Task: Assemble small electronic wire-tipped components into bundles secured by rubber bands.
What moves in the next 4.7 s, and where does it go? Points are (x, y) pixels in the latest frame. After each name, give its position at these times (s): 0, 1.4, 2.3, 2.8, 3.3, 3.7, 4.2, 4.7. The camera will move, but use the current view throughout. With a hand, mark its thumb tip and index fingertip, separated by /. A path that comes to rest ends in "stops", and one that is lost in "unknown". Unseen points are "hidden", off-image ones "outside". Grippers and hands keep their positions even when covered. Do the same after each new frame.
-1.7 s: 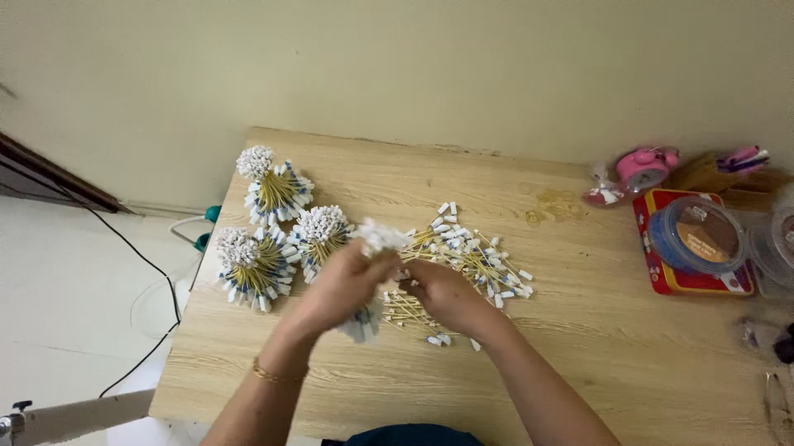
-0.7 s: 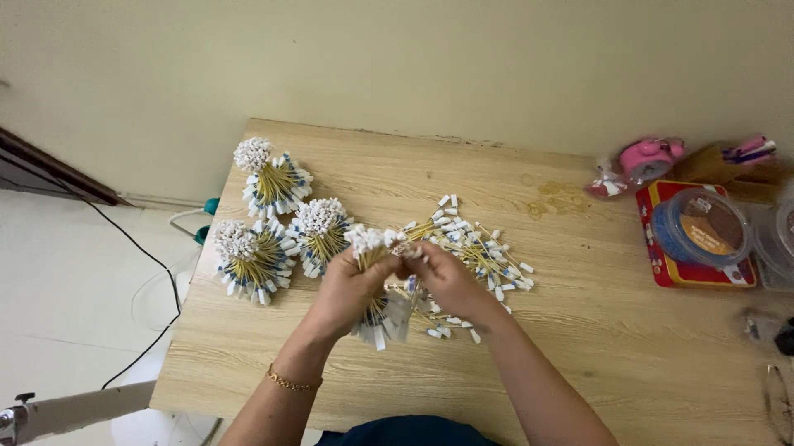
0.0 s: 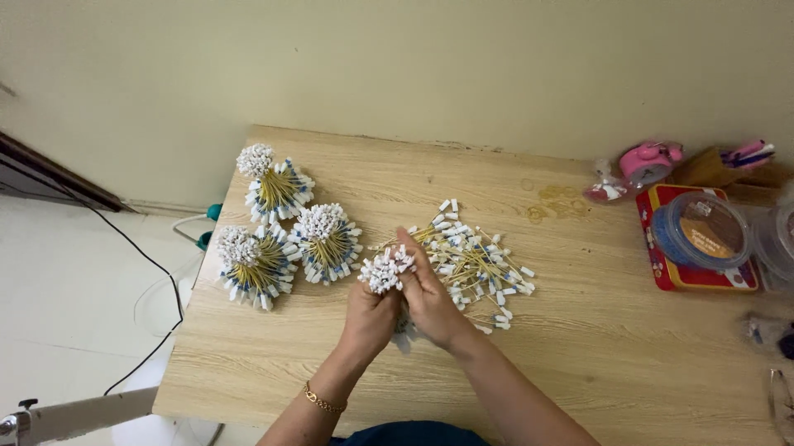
large bundle of yellow wires with white connectors: (390, 285) (341, 287) (355, 307) (359, 302) (366, 308) (367, 305) (372, 297) (364, 341)
left hand: (398, 293)/(413, 296) (351, 264)/(361, 271) (371, 278)/(377, 293) (369, 269)/(379, 281) (381, 278)/(387, 289) (380, 270)/(384, 282) (389, 284)/(401, 287) (375, 324)/(383, 323)
right hand: (398, 265)/(390, 243) (408, 284)/(396, 281) (397, 307)/(397, 308) (405, 303)/(398, 298) (391, 317)/(390, 312) (401, 312)/(401, 306) (407, 282)/(402, 279) (354, 336)/(351, 290)

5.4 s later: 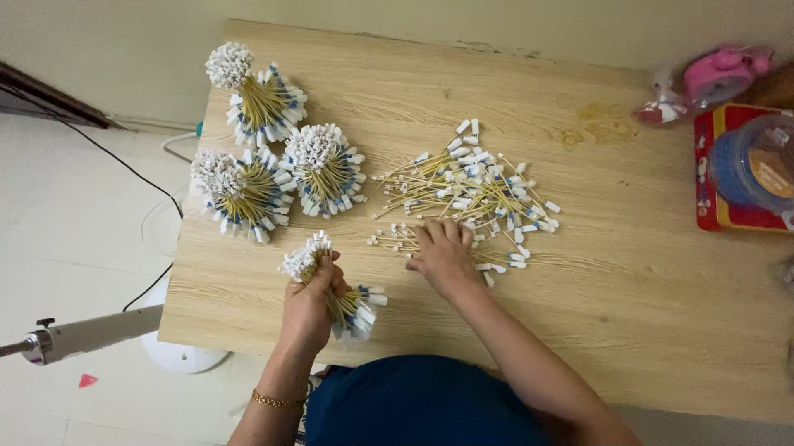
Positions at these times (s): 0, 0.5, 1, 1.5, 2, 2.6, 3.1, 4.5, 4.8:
large bundle of yellow wires with white connectors: (330, 285) (331, 288) (347, 285) (353, 288) (375, 287) (416, 278) (406, 267) (346, 285) (349, 283)
small bunch of yellow connector wires: (434, 245) (479, 206) (503, 233) (458, 262) (448, 258) (452, 252) hidden hidden hidden
left hand: (324, 257)/(335, 257) (330, 261)/(341, 259) (344, 258)/(358, 257) (350, 261)/(362, 261) (385, 267)/(396, 267) (428, 286)/(442, 273) (418, 257)/(435, 256) (332, 248)/(346, 252) (338, 247)/(350, 253)
right hand: (404, 264)/(416, 230) (453, 202)/(453, 207) (475, 238)/(458, 241) (446, 260)/(439, 256) (440, 250)/(455, 213) (431, 251)/(440, 214) (447, 261)/(470, 207) (477, 202)/(509, 171) (485, 205)/(510, 174)

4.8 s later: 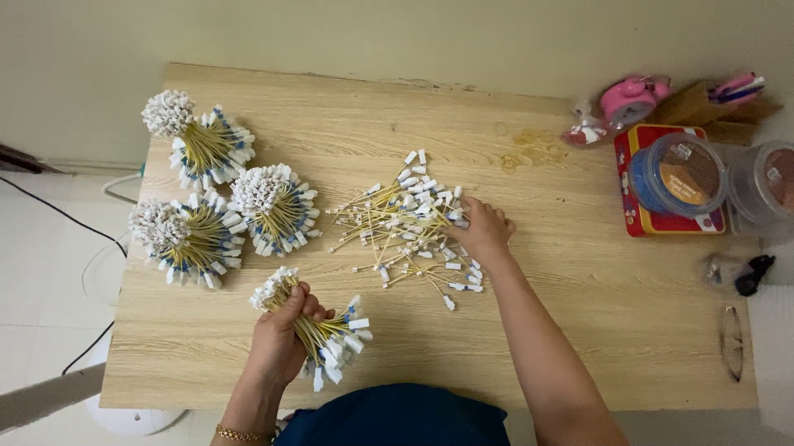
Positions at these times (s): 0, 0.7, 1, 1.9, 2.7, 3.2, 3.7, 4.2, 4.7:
large bundle of yellow wires with white connectors: (308, 322) (314, 330) (313, 331) (312, 336) (311, 335) (306, 340) (309, 340) (313, 344) (315, 344)
small bunch of yellow connector wires: hidden hidden (470, 200) (453, 224) (409, 196) (374, 223) (455, 176) (397, 287) (394, 268)
left hand: (294, 286)/(307, 291) (305, 295)/(318, 298) (303, 297)/(314, 299) (307, 304)/(318, 303) (306, 304)/(317, 303) (301, 307)/(315, 308) (303, 308)/(316, 308) (308, 309)/(317, 311) (310, 309)/(319, 313)
right hand: (441, 231)/(463, 200) (445, 236)/(452, 221) (470, 202)/(477, 194) (449, 226)/(433, 213) (417, 183)/(399, 182) (367, 229)/(385, 223) (447, 162)/(435, 160) (396, 290)/(386, 283) (399, 281)/(396, 272)

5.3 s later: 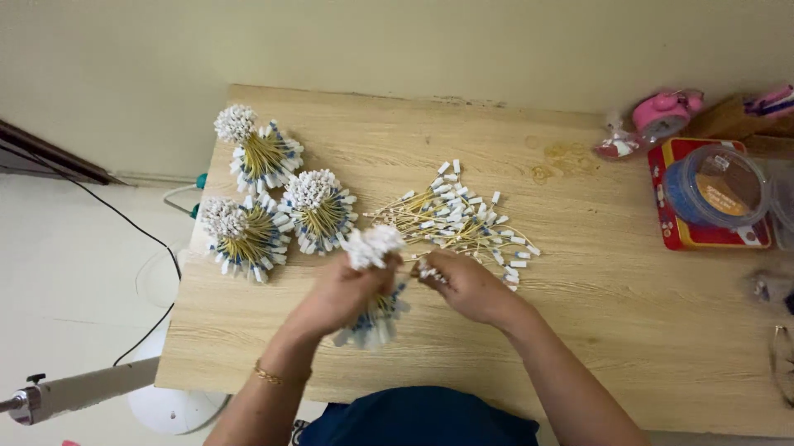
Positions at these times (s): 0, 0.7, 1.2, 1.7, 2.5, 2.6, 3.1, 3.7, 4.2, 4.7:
large bundle of yellow wires with white connectors: (371, 284) (380, 293) (373, 295) (398, 293) (371, 298) (351, 297) (340, 306) (348, 309) stops
small bunch of yellow connector wires: (429, 273) (413, 274) (428, 266) (432, 262) hidden hidden hidden hidden hidden hidden
left hand: (391, 267)/(397, 273) (397, 278)/(401, 291) (391, 281)/(392, 304) (408, 292)/(411, 267) (383, 272)/(391, 286) (350, 274)/(359, 274) (340, 281)/(349, 284) (350, 282)/(360, 289) (346, 285)/(357, 292) (350, 290)/(359, 298)
right hand: (426, 281)/(426, 281) (423, 284)/(418, 286) (421, 266)/(413, 256) (416, 256)/(407, 246) (437, 246)/(428, 221) (489, 226)/(488, 216) (508, 234)/(508, 240) (493, 231)/(492, 220) (442, 212)/(443, 213) (480, 207)/(475, 206)

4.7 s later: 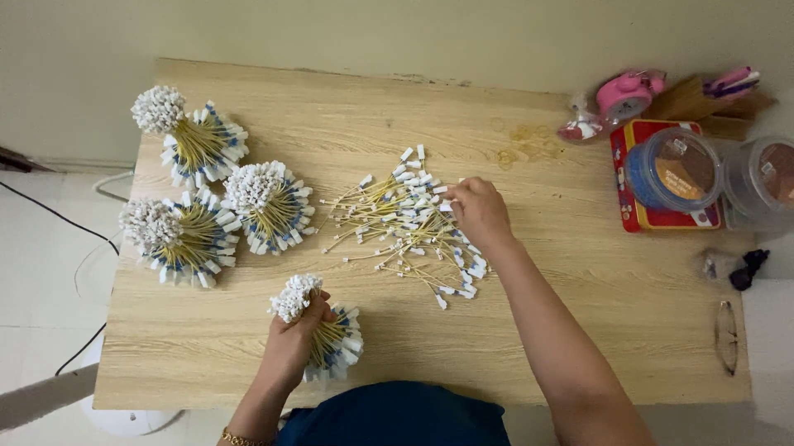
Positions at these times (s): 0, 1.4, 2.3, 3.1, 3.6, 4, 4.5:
small bunch of yellow connector wires: hidden (475, 156) (424, 203) (462, 170) (406, 238) (479, 158) (433, 229)
left hand: (318, 297)/(329, 303) (315, 301)/(326, 303) (314, 307)/(323, 306) (318, 312)/(328, 310) (321, 313)/(330, 309) stops
right hand: (454, 201)/(448, 199) (478, 157)/(472, 154) (417, 214)/(415, 196) (456, 176)/(452, 157) (414, 241)/(399, 234) (479, 163)/(469, 155) (443, 234)/(439, 228)

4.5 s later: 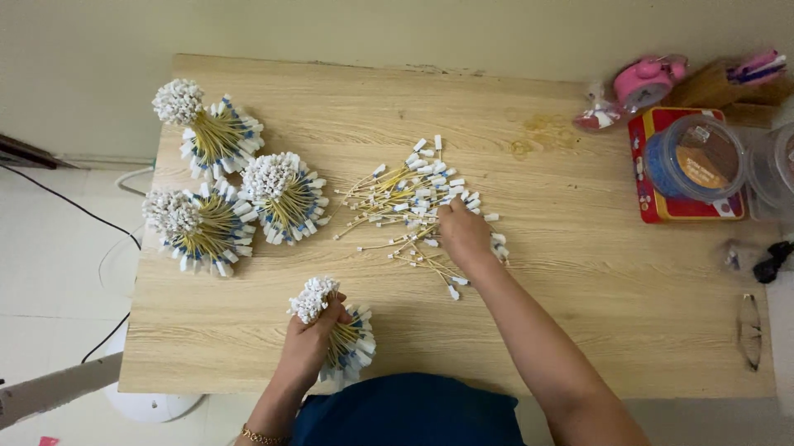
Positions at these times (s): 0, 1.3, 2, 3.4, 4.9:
small bunch of yellow connector wires: (444, 223) (431, 275) (425, 276) (402, 292) hidden
left hand: (337, 304)/(345, 301) (340, 312)/(348, 306) (343, 315)/(352, 311) (349, 319)/(357, 306) (342, 313)/(354, 318)
right hand: (454, 228)/(451, 222) (422, 268)/(411, 259) (423, 263)/(412, 255) (393, 282)/(383, 284) (426, 279)/(433, 273)

